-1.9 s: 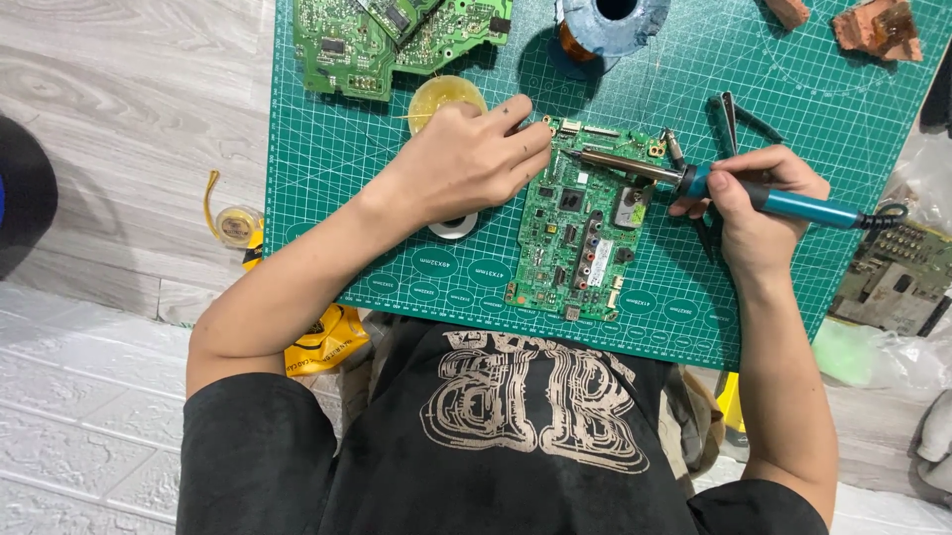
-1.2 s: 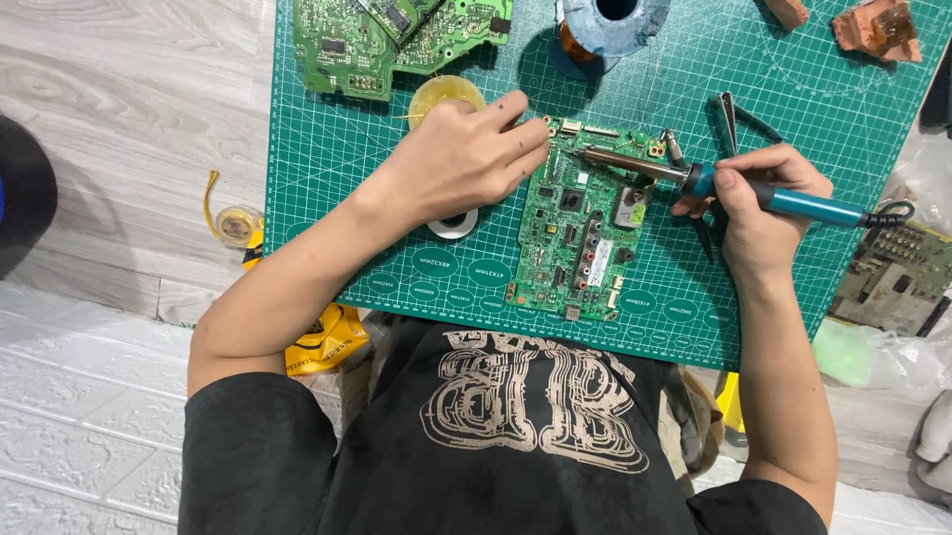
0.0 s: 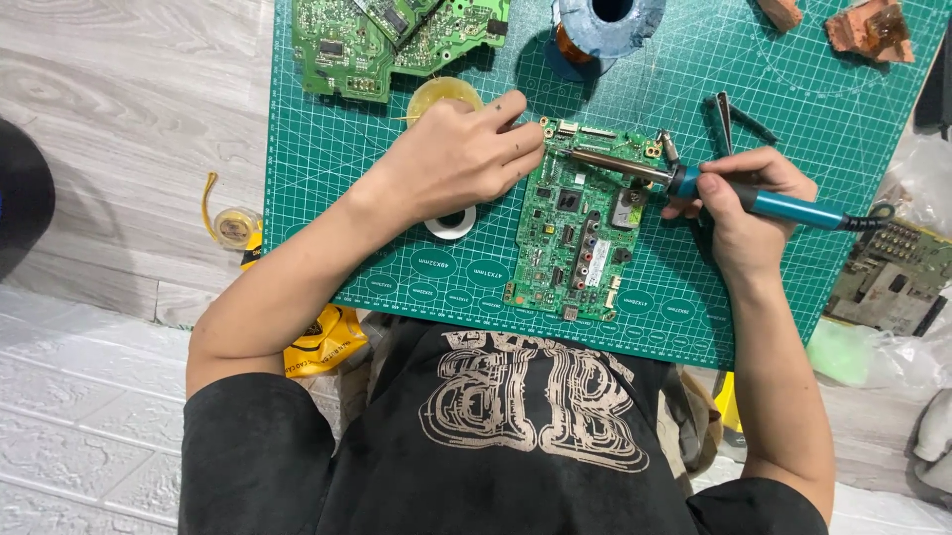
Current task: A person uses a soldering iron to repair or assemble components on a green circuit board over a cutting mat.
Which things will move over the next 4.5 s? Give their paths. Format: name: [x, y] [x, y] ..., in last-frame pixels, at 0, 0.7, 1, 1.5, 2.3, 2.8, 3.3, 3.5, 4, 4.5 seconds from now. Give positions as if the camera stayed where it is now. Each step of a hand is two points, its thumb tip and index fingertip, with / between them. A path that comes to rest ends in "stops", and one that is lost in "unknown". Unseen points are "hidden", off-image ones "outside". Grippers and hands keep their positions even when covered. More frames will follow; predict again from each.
left hand: [507, 131]/[521, 144] [509, 132]/[518, 147] [507, 131]/[517, 148] [508, 135]/[517, 148] [508, 108]/[514, 134] stops

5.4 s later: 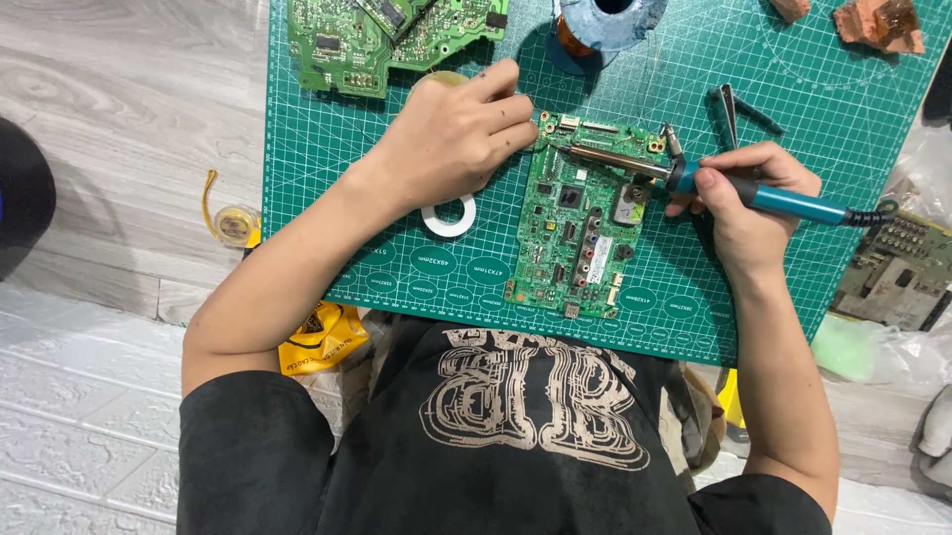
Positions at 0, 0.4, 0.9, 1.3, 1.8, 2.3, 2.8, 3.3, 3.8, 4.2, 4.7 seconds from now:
left hand: [511, 104]/[514, 131] [511, 105]/[514, 131] [515, 105]/[513, 130] [510, 104]/[513, 130] [515, 106]/[516, 129] [529, 110]/[497, 117] [509, 85]/[508, 98] [512, 93]/[509, 114] [513, 91]/[508, 110] [543, 131]/[521, 139] [538, 139]/[522, 146]

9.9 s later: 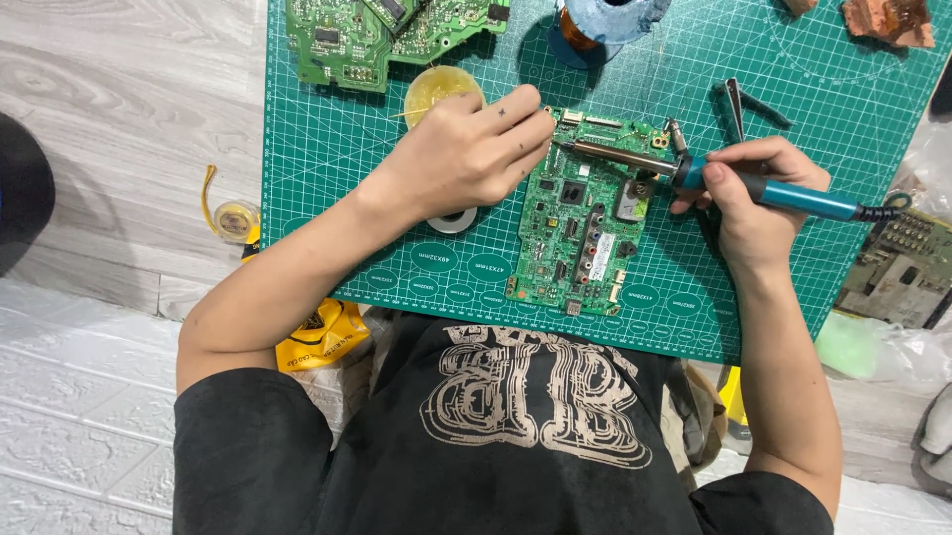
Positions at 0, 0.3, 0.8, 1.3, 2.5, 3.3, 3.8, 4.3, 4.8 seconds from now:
left hand: [547, 125]/[522, 140] [548, 127]/[524, 139] [545, 123]/[521, 145] [545, 126]/[523, 142] [544, 123]/[523, 143] [537, 110]/[520, 131] [537, 106]/[519, 129] [533, 98]/[525, 112] [532, 92]/[527, 107]

